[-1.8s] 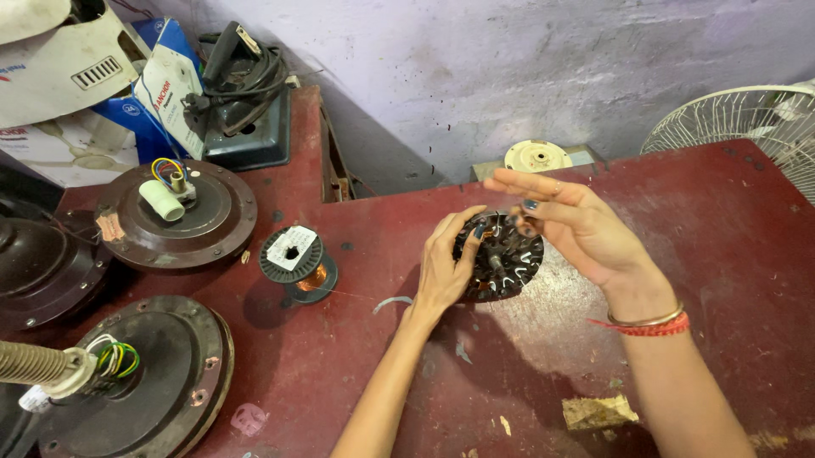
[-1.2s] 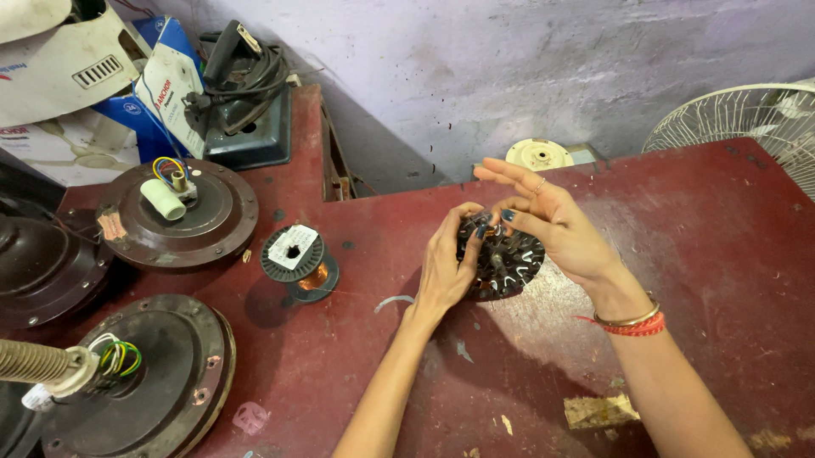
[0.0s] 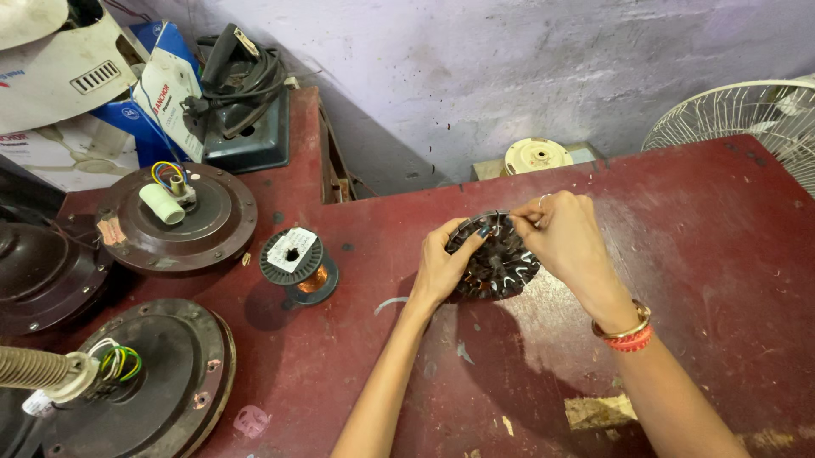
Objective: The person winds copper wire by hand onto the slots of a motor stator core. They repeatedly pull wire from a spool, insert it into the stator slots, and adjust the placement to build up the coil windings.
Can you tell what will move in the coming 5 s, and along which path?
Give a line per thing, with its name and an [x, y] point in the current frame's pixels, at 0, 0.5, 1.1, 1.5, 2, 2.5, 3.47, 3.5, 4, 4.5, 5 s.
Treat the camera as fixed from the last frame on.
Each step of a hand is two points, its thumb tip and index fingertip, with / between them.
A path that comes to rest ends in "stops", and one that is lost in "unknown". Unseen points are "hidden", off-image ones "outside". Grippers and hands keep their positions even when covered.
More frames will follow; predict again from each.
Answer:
left hand: [480, 234]/[481, 229] [480, 233]/[480, 227] [487, 247]/[477, 219] [485, 234]/[476, 214] [479, 232]/[479, 207] [481, 234]/[474, 209] [479, 232]/[471, 211] [479, 233]/[471, 212] [487, 238]/[475, 219] [486, 241]/[475, 219] [485, 244]/[479, 227]
right hand: [517, 217]/[513, 206] [509, 241]/[504, 229] [504, 274]/[497, 267] [497, 286]/[489, 286] [497, 245]/[481, 248] [490, 235]/[466, 217] [501, 227]/[475, 202] [501, 227]/[475, 203] [508, 223]/[490, 204] [513, 219]/[495, 204] [512, 216]/[499, 201]

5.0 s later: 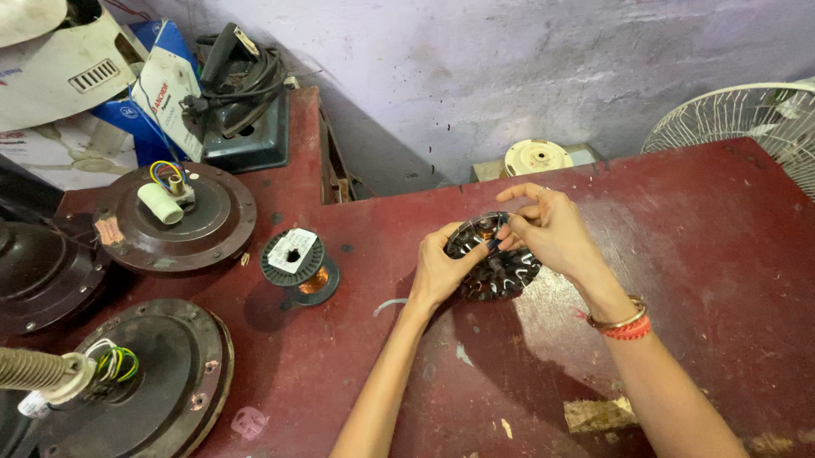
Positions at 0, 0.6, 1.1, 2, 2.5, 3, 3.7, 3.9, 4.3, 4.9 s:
spool of copper wire: [299, 266] [299, 266] [299, 266] [299, 266] [299, 266] [306, 265] [358, 282] stops
left hand: [485, 246]/[479, 229] [486, 247]/[482, 230] [481, 247]/[482, 215] [484, 248]/[482, 229] [492, 252]/[479, 213] [481, 240]/[477, 209] [479, 240]/[476, 210] [479, 239]/[477, 210] [481, 238]/[466, 198] [483, 237]/[468, 218]
right hand: [512, 217]/[499, 202] [509, 232]/[499, 208] [502, 227]/[493, 209] [510, 250]/[511, 217] [495, 277]/[490, 277] [491, 283]/[498, 294] [542, 270]/[527, 276] [530, 224]/[506, 224] [506, 223]/[478, 188] [502, 220]/[478, 210]

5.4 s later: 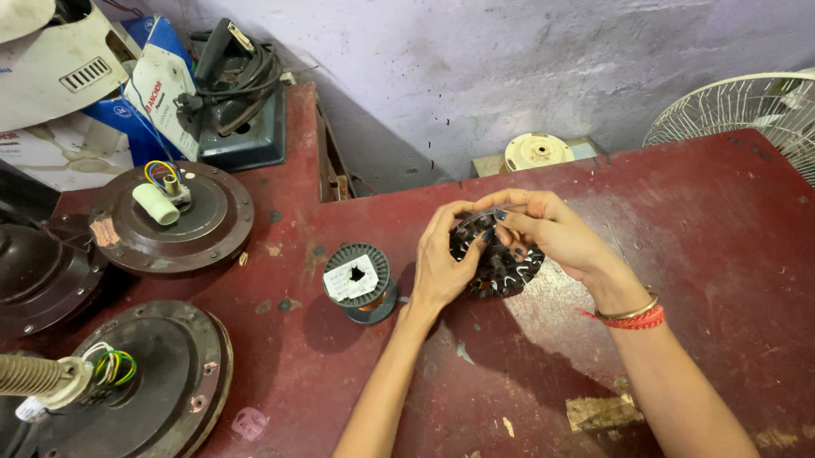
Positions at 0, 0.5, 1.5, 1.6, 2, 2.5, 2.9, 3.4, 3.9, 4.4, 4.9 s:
left hand: [482, 237]/[470, 206] [482, 239]/[469, 202] [484, 238]/[468, 206] [484, 239]/[469, 208] [484, 240]/[478, 220] [483, 238]/[477, 233] [481, 240]/[476, 224] [483, 246]/[480, 223] [484, 247]/[481, 220] [482, 240]/[479, 225] [483, 235]/[479, 228]
right hand: [502, 219]/[478, 212] [505, 220]/[480, 209] [508, 220]/[491, 214] [510, 218]/[501, 221] [513, 223]/[514, 233] [503, 247]/[509, 256] [503, 298]/[505, 304] [523, 306]/[524, 305] [521, 310]/[522, 309] [524, 309]/[528, 305] [515, 311]/[515, 313]

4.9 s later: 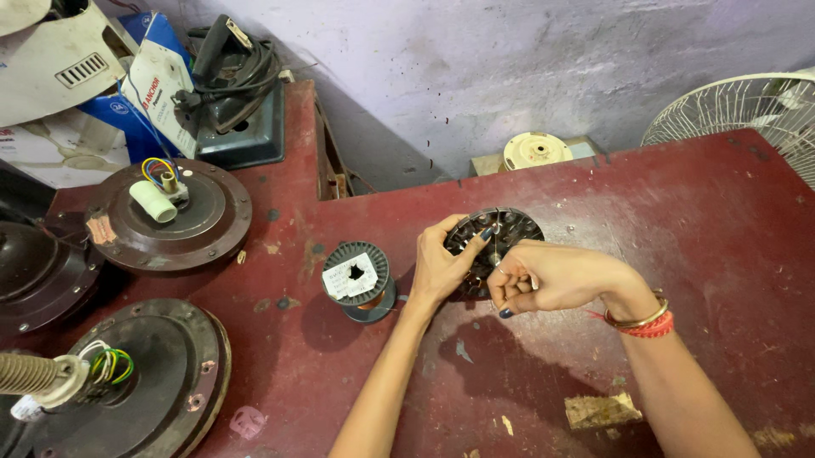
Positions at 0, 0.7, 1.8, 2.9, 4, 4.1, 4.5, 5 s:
left hand: [482, 235]/[478, 228] [463, 219]/[483, 223] [462, 228]/[465, 219] [453, 214]/[456, 205] [445, 221]/[454, 214] [444, 222]/[454, 223] [438, 233]/[444, 230] [441, 227]/[450, 218]
right hand: [514, 312]/[514, 314] [509, 307]/[510, 307] [518, 252]/[494, 251] [510, 247]/[481, 240] [503, 250]/[474, 246] [500, 252]/[471, 249] [487, 256]/[464, 251] [482, 259]/[461, 252]

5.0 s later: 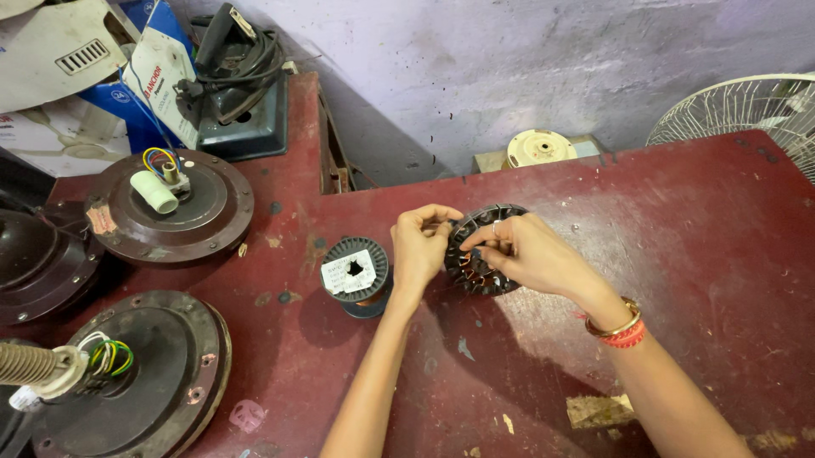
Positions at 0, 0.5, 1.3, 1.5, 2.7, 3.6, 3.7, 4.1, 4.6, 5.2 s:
left hand: [445, 223]/[455, 214] [442, 225]/[451, 214] [439, 255]/[462, 228] [455, 270]/[460, 235] [451, 249]/[468, 203] [464, 237]/[469, 206] [464, 236]/[470, 205] [468, 237]/[473, 206] [466, 227]/[464, 209] [469, 229]/[464, 208]
right hand: [487, 255]/[465, 247] [486, 253]/[466, 245] [512, 263]/[492, 263] [513, 279]/[495, 283] [523, 233]/[510, 242] [536, 260]/[528, 271] [532, 230]/[518, 237] [534, 198]/[504, 192] [525, 214]/[495, 209] [502, 221]/[475, 198]

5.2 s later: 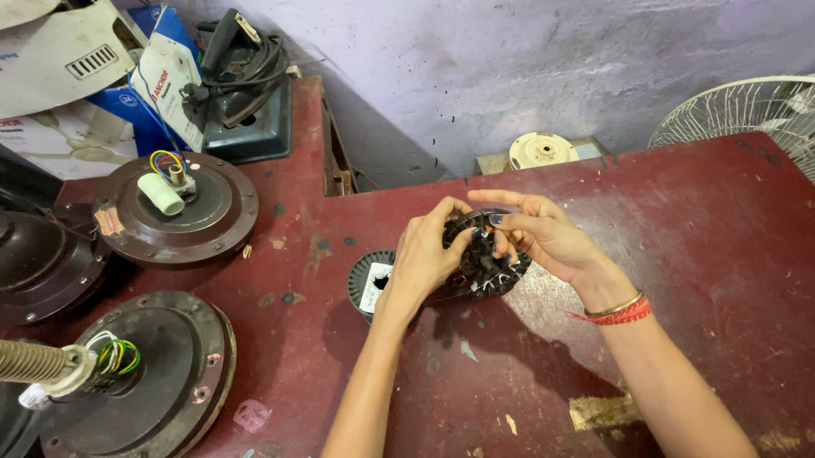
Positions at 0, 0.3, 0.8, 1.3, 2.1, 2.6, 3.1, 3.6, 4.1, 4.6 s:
left hand: [469, 230]/[464, 209] [474, 229]/[480, 197] [471, 229]/[469, 200] [470, 229]/[471, 205] [456, 228]/[466, 211] [449, 216]/[450, 220] [445, 215]/[442, 225] [447, 216]/[445, 223] [450, 215]/[450, 219] [450, 214]/[450, 218]
right hand: [502, 221]/[475, 199] [498, 224]/[472, 204] [496, 226]/[468, 200] [485, 234]/[463, 202] [481, 248]/[458, 234] [487, 256]/[465, 242] [486, 257]/[463, 242] [482, 252]/[466, 239] [476, 239]/[473, 231] [475, 241]/[473, 236]

